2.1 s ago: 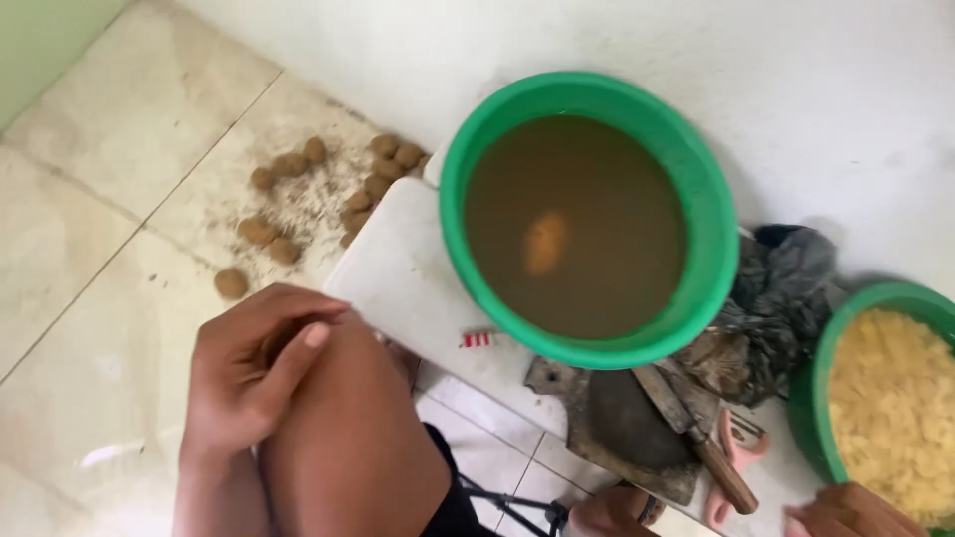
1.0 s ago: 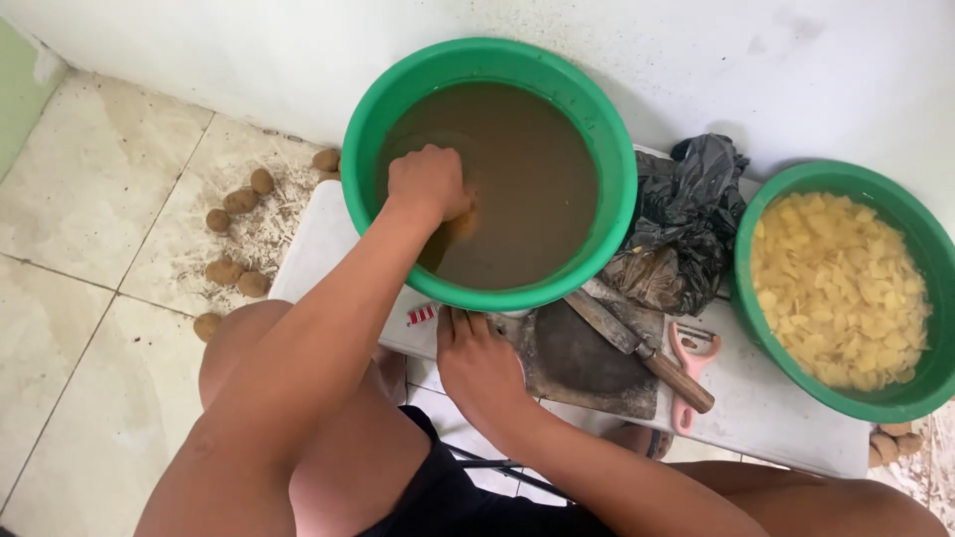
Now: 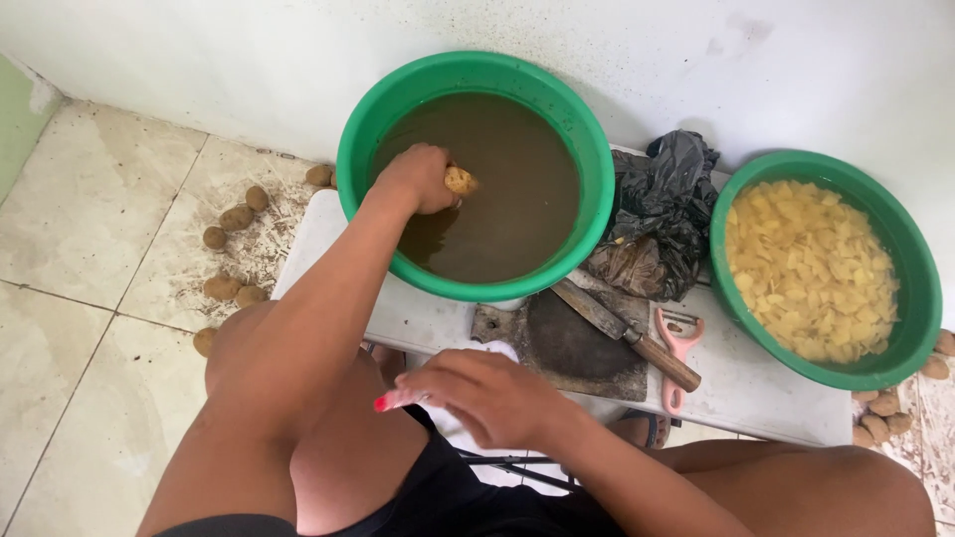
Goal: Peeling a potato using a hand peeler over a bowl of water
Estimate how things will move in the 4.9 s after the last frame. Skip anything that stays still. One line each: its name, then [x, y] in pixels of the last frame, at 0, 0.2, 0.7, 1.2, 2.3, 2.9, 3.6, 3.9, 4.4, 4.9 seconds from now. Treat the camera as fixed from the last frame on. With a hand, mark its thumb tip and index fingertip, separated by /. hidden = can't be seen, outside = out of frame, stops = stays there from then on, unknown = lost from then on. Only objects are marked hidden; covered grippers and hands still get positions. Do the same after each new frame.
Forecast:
yellow-brown potato: [460, 182] [461, 192] [472, 190] [465, 166] [469, 166] [453, 151] [470, 160] [462, 170] [460, 168] [449, 171]
red and white toothbrush: [425, 395] [529, 303] [526, 185] [492, 182] [517, 171] [520, 164] [523, 160] [503, 176] [507, 178] [509, 196]
left hand: [461, 203]/[449, 174] [463, 198]/[452, 181] [480, 205]/[461, 187] [445, 156]/[462, 174] [448, 155]/[466, 145] [470, 173]/[458, 138] [481, 180]/[468, 147] [474, 183]/[456, 151] [476, 183]/[454, 169] [459, 190]/[439, 157]
right hand: [437, 383]/[402, 384] [521, 299]/[508, 266] [531, 198]/[526, 178] [513, 194]/[497, 176] [522, 186]/[518, 162] [524, 180]/[519, 155] [530, 191]/[514, 158] [518, 195]/[506, 170] [517, 198]/[503, 175] [519, 221]/[516, 183]

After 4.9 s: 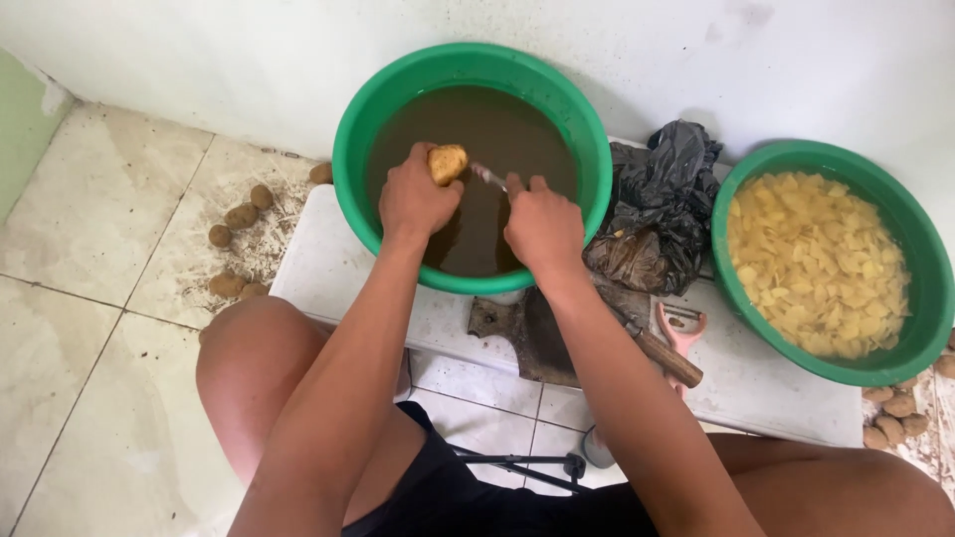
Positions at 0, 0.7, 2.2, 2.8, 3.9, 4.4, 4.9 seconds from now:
yellow-brown potato: [446, 163] [459, 162] [456, 147] [462, 162] [457, 159] [457, 160] [465, 148]
red and white toothbrush: [504, 186] [500, 170] [520, 164] [495, 171] [510, 165] [510, 171] [518, 152]
left hand: [455, 182]/[436, 148] [471, 183]/[449, 143] [448, 141]/[445, 141] [430, 135]/[451, 165] [470, 177]/[446, 161] [473, 176]/[447, 162] [482, 155]/[467, 136]
right hand: [517, 213]/[514, 175] [509, 195]/[500, 174] [527, 184]/[526, 159] [507, 190]/[498, 178] [523, 187]/[521, 164] [521, 185]/[517, 163] [529, 173]/[526, 150]

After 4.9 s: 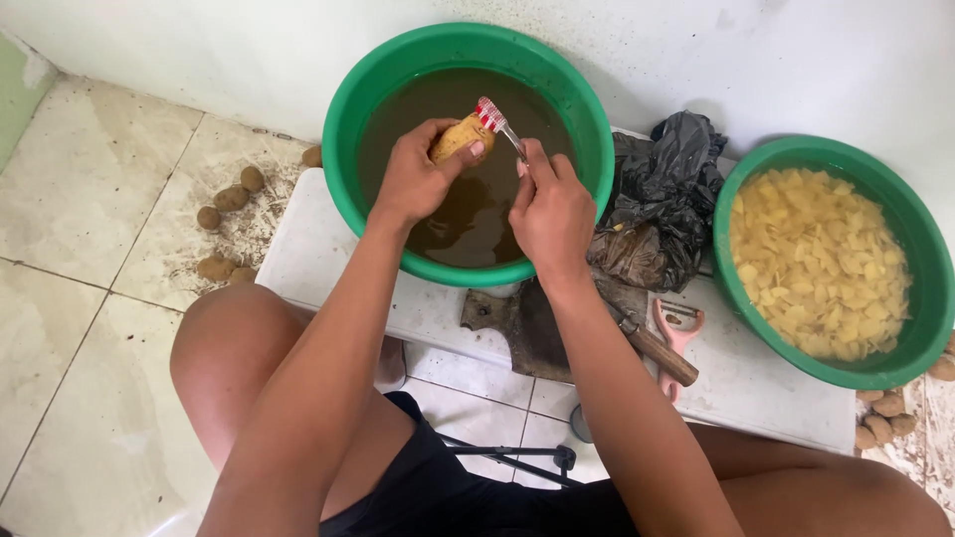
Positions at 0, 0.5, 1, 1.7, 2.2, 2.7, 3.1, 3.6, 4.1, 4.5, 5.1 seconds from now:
yellow-brown potato: [463, 140] [461, 148] [456, 148] [457, 146] [462, 150] [450, 148] [459, 155] [456, 167] [450, 195] [435, 179] [444, 172]
red and white toothbrush: [518, 146] [512, 153] [516, 162] [511, 153] [514, 156] [495, 169] [509, 158] [498, 171] [491, 196] [498, 184] [504, 167]
left hand: [480, 148]/[465, 128] [462, 140]/[467, 121] [451, 145]/[452, 132] [445, 139]/[460, 128] [476, 174]/[466, 130] [468, 174]/[445, 131] [474, 181]/[454, 137] [473, 187]/[453, 157] [468, 206]/[450, 190] [449, 196]/[435, 187] [428, 156]/[442, 159]
right hand: [529, 169]/[525, 145] [520, 172]/[517, 150] [525, 179]/[524, 163] [519, 178]/[516, 155] [522, 175]/[519, 156] [513, 185]/[503, 163] [519, 182]/[508, 159] [507, 194]/[500, 171] [501, 214]/[499, 187] [512, 203]/[505, 181] [509, 190]/[511, 165]

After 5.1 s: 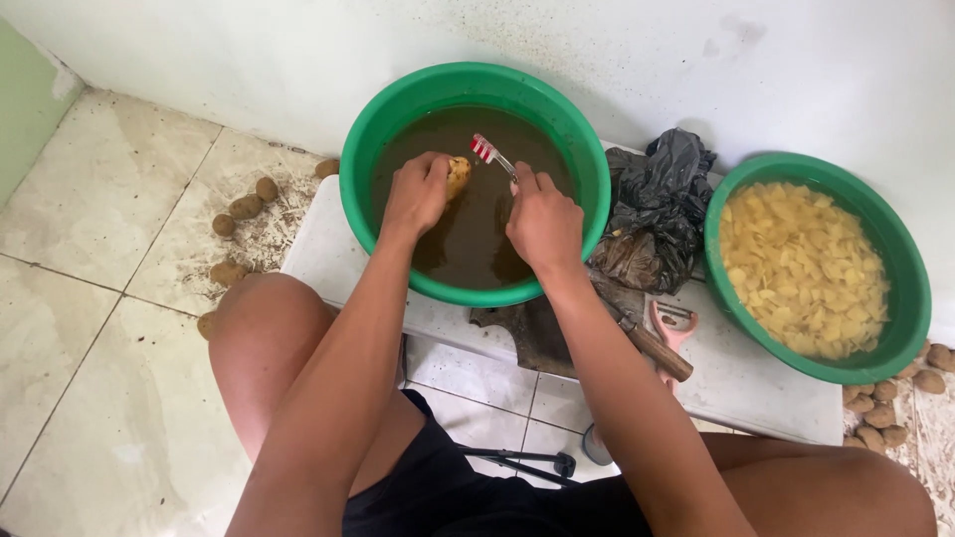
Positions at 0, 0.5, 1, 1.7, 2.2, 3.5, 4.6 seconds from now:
red and white toothbrush: [512, 172] [509, 171] [505, 171] [522, 192] [514, 194] [532, 179] [527, 182]
left hand: [442, 160]/[453, 165] [437, 151]/[462, 148] [452, 152]/[464, 162] [462, 160]/[480, 181] [459, 164]/[471, 184] [466, 161]/[475, 190] [463, 158]/[478, 182]
right hand: [517, 192]/[518, 170] [518, 193]/[512, 172] [509, 173]/[520, 190] [526, 168]/[540, 200] [520, 163]/[531, 206] [541, 150]/[543, 196] [529, 153]/[536, 196]

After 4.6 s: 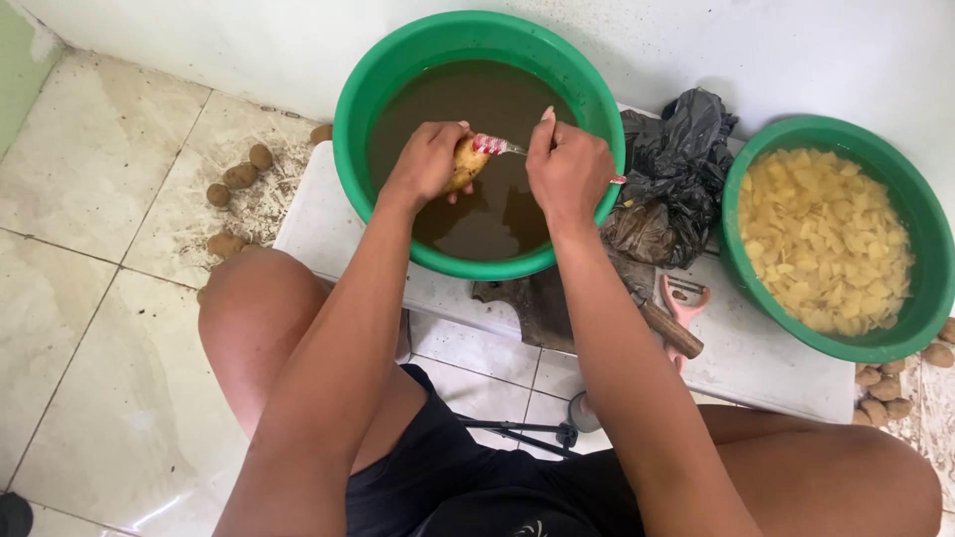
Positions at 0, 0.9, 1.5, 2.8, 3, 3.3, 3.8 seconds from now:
yellow-brown potato: [467, 161] [438, 94] [427, 100] [469, 140] [479, 142] [473, 145] [461, 130]
red and white toothbrush: [534, 155] [504, 184] [497, 150] [513, 159] [513, 158] [529, 148] [537, 140]
left hand: [465, 129]/[482, 155] [445, 103]/[437, 69] [450, 103]/[424, 77] [484, 168]/[481, 128] [494, 170]/[487, 133] [493, 175]/[487, 138] [481, 157]/[472, 115]
right hand: [537, 123]/[544, 170] [519, 196]/[508, 177] [521, 176]/[513, 149] [537, 126]/[543, 165] [540, 129]/[542, 168] [549, 127]/[548, 169] [561, 121]/[558, 166]

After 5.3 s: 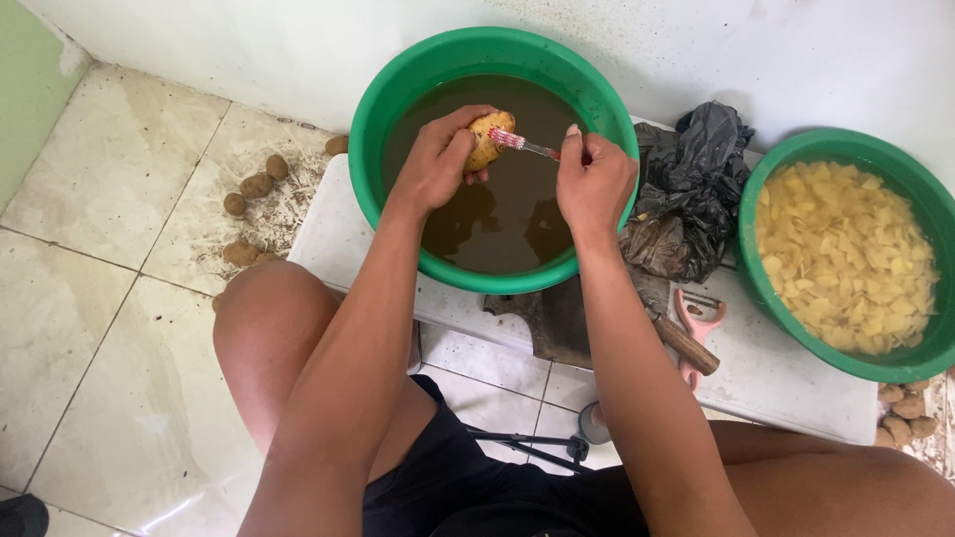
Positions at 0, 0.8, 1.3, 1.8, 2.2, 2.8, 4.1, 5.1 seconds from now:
left hand: [472, 139]/[502, 117] [470, 135]/[503, 123] [478, 149]/[504, 124] [479, 142]/[501, 124] [479, 140]/[500, 120] [475, 135]/[504, 126] [489, 164]/[478, 124] [478, 179]/[485, 123]

